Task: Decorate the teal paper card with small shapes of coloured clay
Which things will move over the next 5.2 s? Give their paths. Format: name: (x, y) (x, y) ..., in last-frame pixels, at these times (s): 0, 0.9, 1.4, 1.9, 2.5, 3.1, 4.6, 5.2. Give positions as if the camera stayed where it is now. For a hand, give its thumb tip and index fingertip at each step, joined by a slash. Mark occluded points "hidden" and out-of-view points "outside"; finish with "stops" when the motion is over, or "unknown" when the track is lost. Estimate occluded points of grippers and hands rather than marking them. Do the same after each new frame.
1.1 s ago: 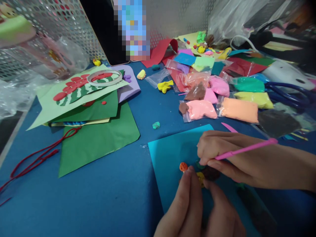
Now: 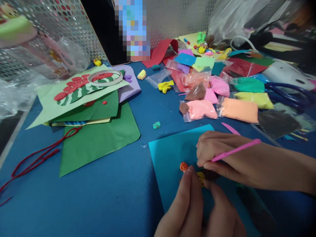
pink plastic sculpting tool: (231, 152) (257, 155) (254, 158) (250, 156) (244, 157) (238, 152) (232, 147) (230, 145)
left hand: (209, 221)/(217, 197) (215, 219)/(216, 194) (215, 216)/(215, 193) (220, 217)/(217, 192) (224, 215)/(219, 191) (224, 219)/(218, 192) (222, 217)/(218, 193) (221, 217)/(219, 195)
right hand: (202, 160)/(208, 174) (223, 162)/(213, 169) (221, 165)/(217, 172) (220, 160)/(217, 171) (215, 159)/(213, 171) (212, 165)/(215, 174) (206, 160)/(217, 166) (203, 161)/(213, 166)

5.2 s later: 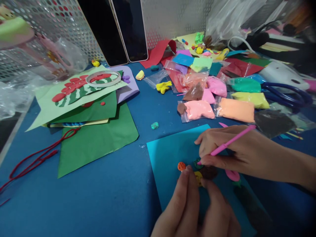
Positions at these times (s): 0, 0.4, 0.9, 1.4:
pink plastic sculpting tool: (226, 145) (231, 135) (222, 138) (224, 136)
right hand: (201, 161)/(210, 165) (203, 154)/(208, 159) (200, 155)/(210, 161) (200, 154)/(209, 158)

